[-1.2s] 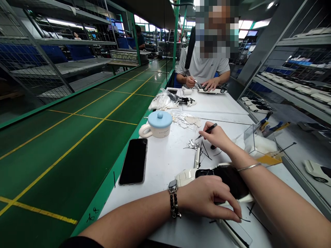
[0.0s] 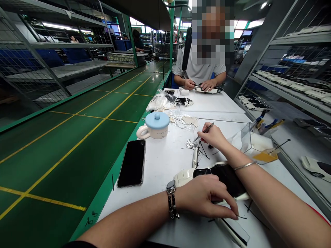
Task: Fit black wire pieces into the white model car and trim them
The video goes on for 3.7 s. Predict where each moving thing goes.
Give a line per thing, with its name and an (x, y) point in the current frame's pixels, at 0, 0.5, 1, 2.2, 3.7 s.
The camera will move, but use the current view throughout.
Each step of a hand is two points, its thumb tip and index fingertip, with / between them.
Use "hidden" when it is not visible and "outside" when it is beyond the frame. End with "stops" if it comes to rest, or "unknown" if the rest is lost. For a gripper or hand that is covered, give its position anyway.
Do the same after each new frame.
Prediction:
black metal tweezers: (204, 132) (205, 131) (204, 132) (266, 185) (256, 183)
short black wire piece: (242, 218) (241, 217) (241, 216) (253, 228) (250, 227)
left hand: (251, 229)/(236, 219) (253, 229)/(236, 220) (251, 227)/(236, 219) (253, 233)/(254, 232) (250, 227)/(249, 233)
right hand: (201, 135)/(204, 132) (200, 134)/(205, 132) (198, 135)/(203, 134) (268, 200)/(263, 179) (258, 197)/(252, 176)

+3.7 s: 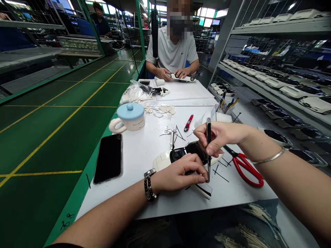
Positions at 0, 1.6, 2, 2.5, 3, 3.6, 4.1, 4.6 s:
black metal tweezers: (209, 147) (240, 193) (239, 202) (239, 203) (224, 197) (232, 199) (246, 208) hidden
short black wire piece: (208, 181) (203, 166) (204, 167) (206, 167) (202, 169) hidden hidden hidden
left hand: (207, 182)/(207, 186) (202, 166)/(203, 168) (203, 168)/(204, 170) (203, 168)/(205, 169) (199, 169)/(206, 166) (199, 169)/(208, 158) (203, 165)/(210, 168) (202, 169)/(206, 172)
right hand: (209, 157)/(208, 144) (223, 212)/(220, 197) (231, 204)/(243, 206) (232, 201)/(241, 202) (231, 205)/(235, 214) (237, 207)/(247, 220) (252, 222)/(262, 234) (244, 166)/(244, 161)

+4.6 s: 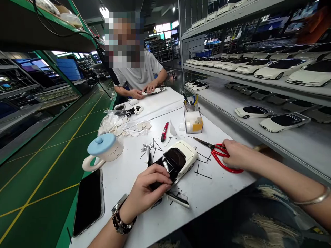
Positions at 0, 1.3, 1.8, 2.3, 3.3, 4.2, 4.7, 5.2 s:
black metal tweezers: hidden hidden (227, 189) hidden hidden (161, 163) stops
red-handled scissors: (220, 152) hidden (227, 204) (227, 162) (223, 153) stops
small white glue bottle: (173, 130) (173, 130) (173, 130) (173, 130) (172, 131) (198, 176) (191, 175) (188, 175)
left hand: (168, 183)/(173, 185) (170, 188)/(172, 189) (169, 189)/(172, 190) (167, 199)/(160, 206) (168, 200)/(158, 207) (140, 168)/(159, 187) (141, 169)/(157, 189) (145, 167)/(163, 184)

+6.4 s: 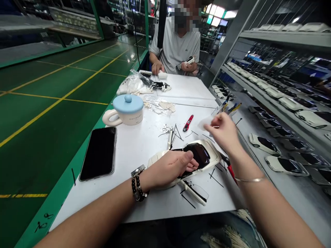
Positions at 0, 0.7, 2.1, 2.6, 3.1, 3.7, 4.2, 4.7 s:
black metal tweezers: hidden (227, 150) (253, 204) (230, 191) (230, 192) (227, 198) (230, 199) (225, 196)
small white glue bottle: (205, 124) (197, 123) stops
short black wire piece: hidden hidden (208, 173) (207, 170) (204, 171) (197, 172) stops
left hand: (194, 151)/(198, 171) (198, 155)/(203, 171) (199, 151)/(183, 181) (200, 151)/(181, 180) (199, 154)/(184, 181) (205, 199)/(194, 175) (207, 201)/(192, 174) (207, 202)/(191, 175)
right hand: (207, 126)/(216, 124) (230, 150)/(230, 150) (231, 189)/(233, 198) (215, 177)/(216, 187) (212, 181)/(215, 187) (206, 184)/(213, 191) (208, 186)/(216, 192) (205, 185)/(210, 190)

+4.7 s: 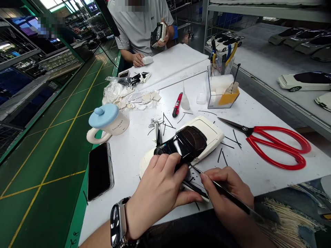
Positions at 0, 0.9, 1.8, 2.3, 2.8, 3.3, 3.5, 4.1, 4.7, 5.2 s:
black metal tweezers: (226, 193) (217, 155) (218, 153) (193, 148) (217, 154) (219, 154) (219, 161) (221, 162) (194, 150) (216, 149)
left hand: (205, 203)/(185, 169) (201, 203)/(181, 179) (202, 206)/(181, 179) stops
right hand: (204, 178)/(211, 183) (201, 158)/(207, 163) (197, 157)/(205, 161) (190, 157)/(193, 157) (197, 155)/(203, 159) (198, 157)/(202, 161) (198, 160)/(202, 166) (199, 160)/(204, 166) (187, 158)/(189, 160) (197, 155)/(205, 159)

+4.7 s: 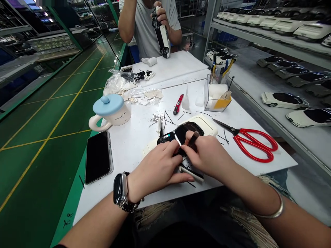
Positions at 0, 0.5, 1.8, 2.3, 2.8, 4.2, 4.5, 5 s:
black metal tweezers: (192, 140) (210, 139) hidden (251, 74) (260, 158) (277, 77) (253, 77) (220, 169)
white model car: (181, 138) (181, 138) (181, 138) (181, 138) (181, 138) (179, 140) (176, 142) (183, 158)
long thin black applicator stick: (229, 87) (229, 87) (229, 87) (223, 94) (211, 145) (247, 80) (230, 90) (238, 86)
left hand: (196, 182)/(176, 165) (196, 183)/(177, 165) (194, 181)/(176, 165) (190, 176)/(177, 163) (188, 175)/(180, 146) (197, 150)/(188, 125) (189, 154)/(187, 131) (176, 172)/(191, 142)
right hand: (185, 146)/(187, 147) (195, 143)/(201, 147) unknown

